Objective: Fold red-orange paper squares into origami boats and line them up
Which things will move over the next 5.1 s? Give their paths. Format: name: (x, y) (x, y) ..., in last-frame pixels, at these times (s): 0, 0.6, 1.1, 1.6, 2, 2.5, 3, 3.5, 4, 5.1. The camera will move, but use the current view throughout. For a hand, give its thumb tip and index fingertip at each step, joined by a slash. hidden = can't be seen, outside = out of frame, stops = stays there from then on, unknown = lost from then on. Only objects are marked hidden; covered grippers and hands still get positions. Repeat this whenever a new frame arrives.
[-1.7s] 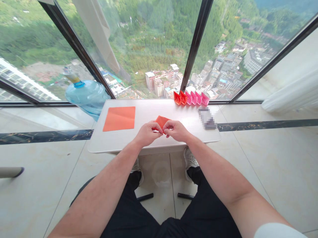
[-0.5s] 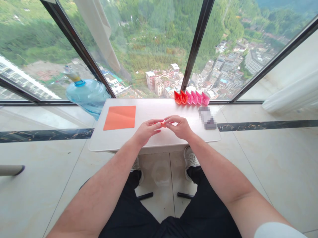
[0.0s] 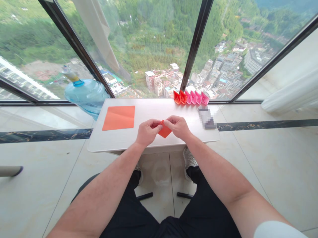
folded red-orange origami paper: (164, 130) (165, 132) (165, 129) (165, 130) (165, 131) (166, 131) (167, 126) (167, 127) (166, 127) (158, 127)
left hand: (163, 126)/(163, 124) (166, 126)/(165, 125) (163, 128)/(162, 128) (164, 128)/(162, 128) (163, 124)/(162, 128) (164, 126)/(162, 127) (162, 127)/(159, 124) (160, 126)/(158, 127) (161, 123)/(159, 125) (158, 121)/(155, 124)

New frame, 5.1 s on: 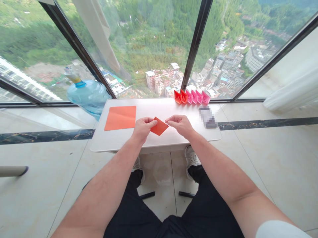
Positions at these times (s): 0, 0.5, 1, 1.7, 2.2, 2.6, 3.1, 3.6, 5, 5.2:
folded red-orange origami paper: (160, 126) (159, 124) (157, 123) (159, 124) (160, 124) (162, 128) (165, 134) (162, 120) (160, 125) (160, 126)
left hand: (159, 121)/(157, 123) (157, 120)/(155, 122) (156, 119)/(154, 121) (156, 118)/(154, 120) (157, 118)/(154, 121) (162, 124)/(159, 125) (164, 130)/(162, 133) (160, 119)/(157, 122) (164, 123)/(162, 123) (164, 124)/(162, 124)
right hand: (168, 122)/(166, 123) (168, 124)/(166, 123) (166, 124)/(167, 123) (164, 120)/(166, 124) (161, 125)/(164, 128) (166, 128)/(163, 128) (169, 132)/(171, 133) (165, 120)/(168, 122) (165, 124)/(164, 124) (165, 124)/(164, 124)

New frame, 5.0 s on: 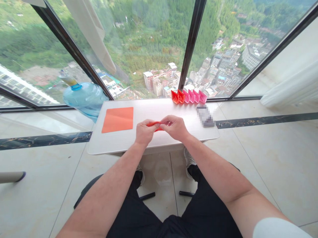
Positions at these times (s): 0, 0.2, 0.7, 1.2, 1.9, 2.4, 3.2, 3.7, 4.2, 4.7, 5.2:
folded red-orange origami paper: (158, 126) (157, 126) (158, 128) (159, 130) (160, 126) (158, 125) (156, 125) (158, 126) (164, 134) stops
left hand: (161, 124)/(159, 124) (161, 124)/(159, 125) (163, 123)/(160, 124) (163, 124)/(160, 125) (163, 124)/(162, 122) (160, 123)/(159, 121) (158, 122)/(157, 120) (158, 121)/(158, 121) (158, 133)/(161, 133) (158, 137)/(163, 136) (163, 137)/(164, 139)
right hand: (162, 125)/(161, 125) (162, 125)/(161, 125) (162, 124)/(161, 122) (162, 123)/(163, 124) (163, 122)/(164, 123) (163, 124)/(165, 125) (162, 125)/(164, 126) (166, 126)/(167, 127) (171, 130)/(168, 128) (170, 139)/(167, 138) (169, 139)/(166, 136)

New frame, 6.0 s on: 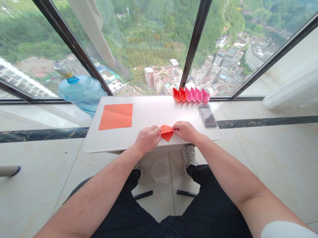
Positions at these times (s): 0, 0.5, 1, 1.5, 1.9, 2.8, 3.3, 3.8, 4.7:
left hand: (159, 134)/(160, 134) (157, 133)/(160, 132) (157, 130)/(158, 133) (159, 130)/(162, 130) (161, 131)/(164, 132) (158, 128)/(160, 130) (157, 126)/(160, 125) (158, 127)/(161, 126) (173, 146)/(168, 131)
right hand: (174, 130)/(171, 131) (174, 130)/(171, 132) (174, 129)/(171, 131) (174, 129)/(169, 130) (169, 131)/(165, 132) (173, 127)/(171, 129) (173, 127)/(171, 128) (173, 128)/(171, 128) (170, 128)/(166, 125)

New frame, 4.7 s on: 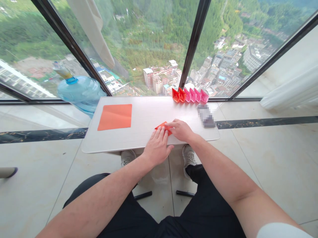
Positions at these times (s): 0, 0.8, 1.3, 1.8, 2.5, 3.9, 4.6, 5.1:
left hand: (172, 146)/(167, 131) (173, 146)/(168, 130) (173, 147)/(168, 130) (173, 145)/(169, 130) (172, 145)/(168, 129) (160, 128)/(159, 130) (159, 124)/(158, 124) (162, 126)/(160, 126)

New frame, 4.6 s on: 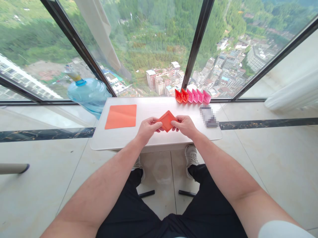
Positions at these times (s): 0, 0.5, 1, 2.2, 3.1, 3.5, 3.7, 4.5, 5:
folded red-orange origami paper: (167, 121) (169, 123) (167, 123) (166, 126) stops

